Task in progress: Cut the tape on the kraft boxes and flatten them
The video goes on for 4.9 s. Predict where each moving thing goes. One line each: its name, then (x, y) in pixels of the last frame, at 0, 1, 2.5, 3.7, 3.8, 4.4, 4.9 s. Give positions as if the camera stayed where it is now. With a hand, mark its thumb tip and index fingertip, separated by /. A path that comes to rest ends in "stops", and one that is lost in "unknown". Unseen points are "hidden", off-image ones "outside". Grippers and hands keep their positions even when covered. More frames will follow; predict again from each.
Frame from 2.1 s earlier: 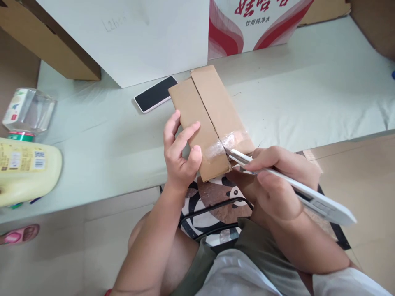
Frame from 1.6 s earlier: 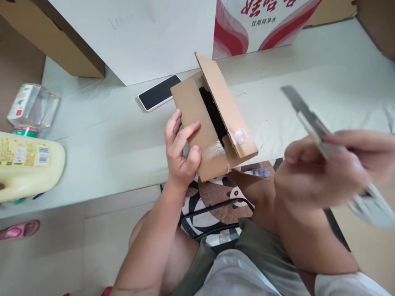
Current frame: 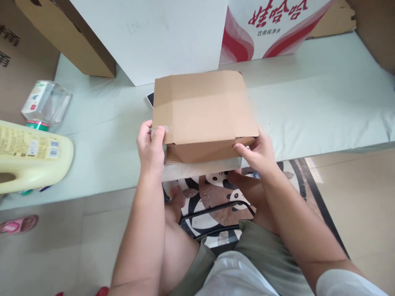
small kraft box: (204, 113) (192, 134) hidden hidden hidden hidden hidden
small kraft box: (71, 39) (71, 39) (71, 39) (42, 36) (40, 36) (65, 180) (171, 137)
right hand: (232, 144)/(237, 127) (262, 129)/(253, 133) unknown

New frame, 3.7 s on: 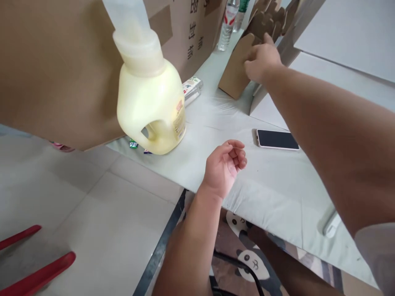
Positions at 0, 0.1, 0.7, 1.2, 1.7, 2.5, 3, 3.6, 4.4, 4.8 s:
small kraft box: (250, 60) (246, 59) (383, 240) outside outside outside outside outside outside outside
left hand: (232, 146)/(240, 148) (233, 145)/(240, 148) (260, 147)/(283, 155) (318, 181)/(334, 202) (357, 212)/(346, 177) (346, 204)/(341, 183) (316, 183)/(320, 182) (297, 171)/(297, 166) (331, 192)/(318, 178) (316, 195)/(303, 194)

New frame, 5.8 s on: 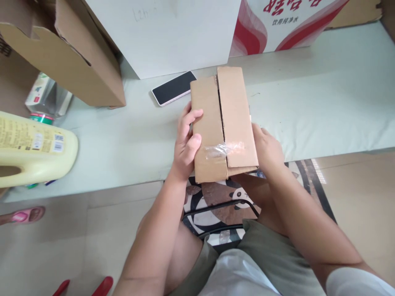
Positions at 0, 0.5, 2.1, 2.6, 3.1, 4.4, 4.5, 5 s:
white utility knife: hidden (267, 127) hidden hidden (263, 139) (259, 132) stops
small kraft box: (223, 125) (223, 125) (226, 124) (225, 124) (214, 114) (214, 107) (214, 107) (224, 116)
left hand: (198, 141)/(200, 114) (199, 141)/(200, 114) (202, 138)/(205, 114) (200, 139)/(202, 113) (186, 132)/(187, 107) (180, 122)/(174, 112) (180, 122)/(176, 112) (170, 125)/(174, 119)
right hand: (247, 141)/(245, 129) (266, 130)/(254, 119) unknown

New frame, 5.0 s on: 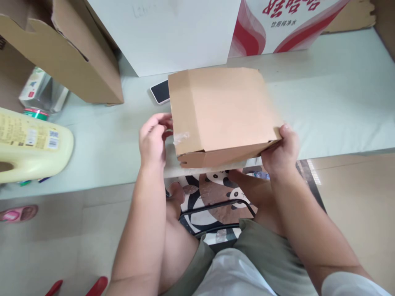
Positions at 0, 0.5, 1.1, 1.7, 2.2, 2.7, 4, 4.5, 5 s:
small kraft box: (222, 115) (207, 137) (197, 112) (206, 109) (346, 92) outside hidden hidden hidden
small kraft box: (65, 53) (65, 53) (65, 53) (65, 53) (65, 53) (65, 53) (57, 46) (184, 132) (199, 119)
left hand: (168, 124)/(172, 117) (164, 122)/(159, 125) (151, 119)/(152, 114) (161, 116)/(157, 116) (139, 113)/(154, 115) (155, 109)/(166, 113) (68, 135)/(72, 137) (82, 121)/(101, 116) (102, 106)/(139, 118)
right hand: (281, 124)/(268, 132) (278, 123)/(272, 136) (261, 125)/(259, 123) (252, 131)/(249, 132) (361, 129)/(357, 143) outside (76, 64)/(60, 58) (238, 139)/(232, 122) (251, 153)/(227, 138)

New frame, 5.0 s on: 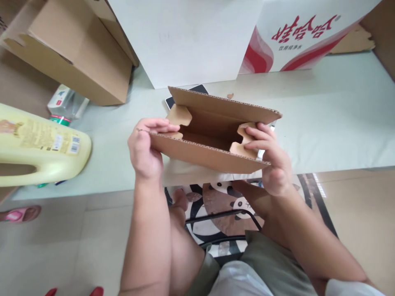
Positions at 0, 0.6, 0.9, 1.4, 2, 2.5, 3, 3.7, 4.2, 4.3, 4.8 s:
small kraft box: (216, 132) (222, 139) (222, 139) (220, 137) (220, 137) (219, 136) (222, 137) (221, 137) (221, 137) (221, 138) (204, 123)
left hand: (137, 120)/(164, 131) (191, 137)/(176, 108) (190, 131)/(192, 118) (193, 138)/(187, 117) (193, 138)/(188, 117) (193, 137)/(180, 109) (194, 138)/(193, 122) (195, 132)/(197, 126) (198, 134)/(198, 127) (198, 133)/(199, 129) (172, 124)/(173, 117)
right hand: (270, 167)/(243, 150) (265, 151)/(269, 129) (265, 157)/(258, 137) (265, 154)/(259, 129) (265, 154)/(249, 139) (266, 154)/(251, 135) (264, 152)/(250, 137) (261, 151)/(249, 137) (264, 156)/(257, 140) (263, 154)/(255, 142) (264, 145)/(261, 125)

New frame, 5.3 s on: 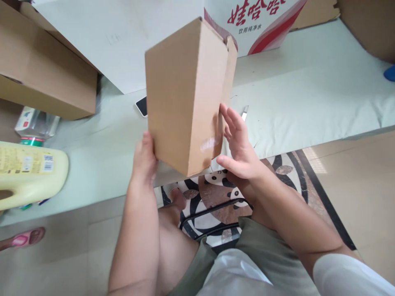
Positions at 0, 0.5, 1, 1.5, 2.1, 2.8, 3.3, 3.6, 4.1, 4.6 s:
white utility knife: (244, 117) (244, 117) (244, 117) (244, 117) (244, 117) (240, 125) (290, 117) (266, 148) (262, 155) (249, 158)
small kraft box: (188, 97) (209, 114) (201, 115) stops
left hand: (148, 129)/(167, 129) (194, 144)/(195, 141) (190, 151)/(194, 126) (184, 152)/(189, 126) (186, 152)/(191, 126) stops
right hand: (216, 163)/(221, 109) (223, 150)/(218, 133) (216, 154)/(213, 133) (214, 153)/(214, 128) (220, 149)/(216, 132) (233, 137)/(233, 136) (274, 115)/(280, 117) (257, 144)/(257, 141) (249, 145)/(244, 146) (232, 146)/(228, 150)

